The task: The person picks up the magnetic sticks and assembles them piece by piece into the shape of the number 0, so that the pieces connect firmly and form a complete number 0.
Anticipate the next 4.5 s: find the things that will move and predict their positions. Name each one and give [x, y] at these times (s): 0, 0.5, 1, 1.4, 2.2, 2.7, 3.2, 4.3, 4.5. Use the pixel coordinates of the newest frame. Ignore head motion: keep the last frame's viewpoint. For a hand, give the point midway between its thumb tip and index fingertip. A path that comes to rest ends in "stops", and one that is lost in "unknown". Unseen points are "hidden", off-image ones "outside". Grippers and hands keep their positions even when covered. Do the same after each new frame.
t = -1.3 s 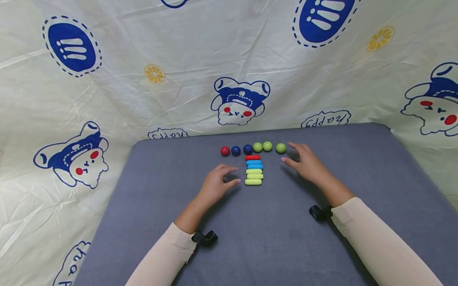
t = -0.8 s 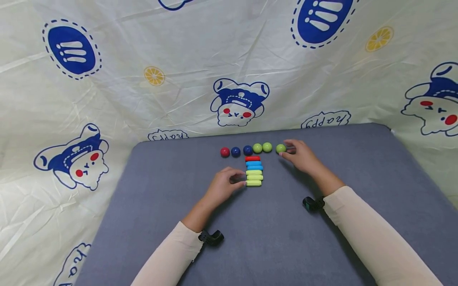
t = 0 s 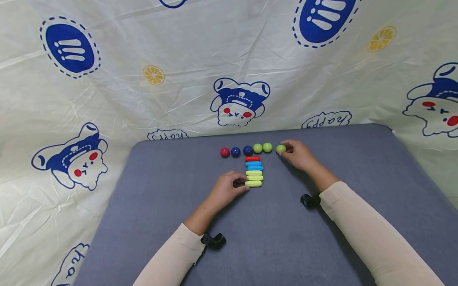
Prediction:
green magnetic ball: [281, 149] [281, 153] [282, 158] [280, 165] [275, 180] [271, 184] stops
right hand: [287, 148] [288, 151] [288, 157] [287, 164] [282, 178] [278, 182] stops

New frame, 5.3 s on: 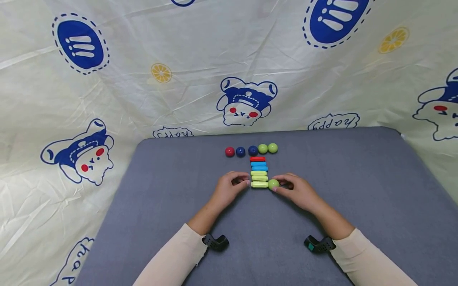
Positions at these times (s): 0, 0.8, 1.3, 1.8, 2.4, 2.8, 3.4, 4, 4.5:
red magnetic ball: [230, 152] [230, 152] [230, 151] [232, 158] [235, 172] [239, 181] [243, 185] stops
left hand: [257, 178] [234, 152] [239, 150] [242, 157] [244, 171] [249, 179] [252, 183] stops

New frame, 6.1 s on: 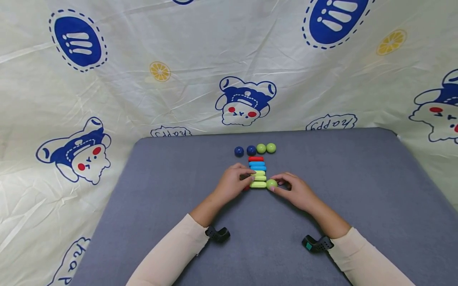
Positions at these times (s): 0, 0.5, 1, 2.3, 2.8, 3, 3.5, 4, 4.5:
yellow magnetic stick: [259, 178] [259, 178] [258, 178] [256, 173] [241, 170] [237, 175] [237, 191] [242, 195] [244, 196]
left hand: [263, 175] [265, 174] [265, 175] [263, 173] [249, 168] [244, 174] [245, 189] [249, 192] [251, 193]

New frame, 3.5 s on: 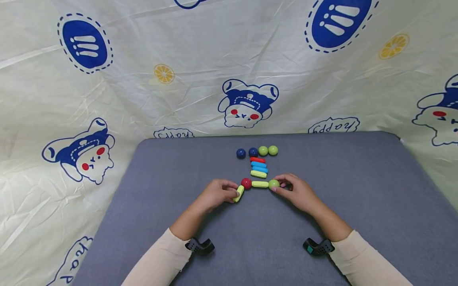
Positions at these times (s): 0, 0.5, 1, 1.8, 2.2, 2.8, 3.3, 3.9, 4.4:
left hand: [247, 191] [251, 194] [253, 195] [253, 194] [253, 192] [243, 175] [243, 155] [250, 152] [248, 156]

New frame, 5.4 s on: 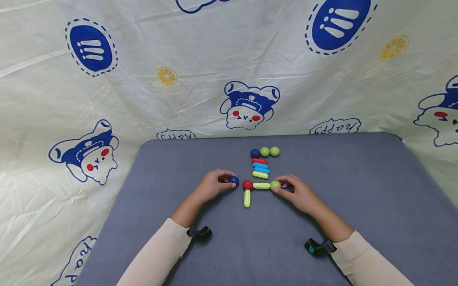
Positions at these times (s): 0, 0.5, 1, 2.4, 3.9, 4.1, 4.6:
dark blue magnetic ball: [234, 181] [238, 204] [244, 211] [247, 211] stops
left hand: [243, 180] [247, 201] [255, 210] [259, 211] [258, 189] [259, 179] [263, 173]

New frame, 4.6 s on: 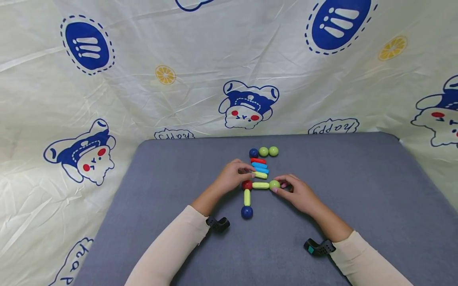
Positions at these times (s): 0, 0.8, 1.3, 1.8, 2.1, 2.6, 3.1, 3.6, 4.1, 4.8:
dark blue magnetic ball: [247, 213] [247, 213] [247, 213] [247, 213] [247, 212] [247, 209] [248, 206] stops
yellow magnetic stick: [260, 175] [260, 175] [260, 177] [257, 172] [249, 171] [238, 183] [234, 197] [239, 216] [243, 217] [248, 219]
left hand: [262, 173] [266, 175] [266, 176] [264, 173] [256, 172] [246, 183] [244, 197] [248, 216] [252, 217] [256, 220]

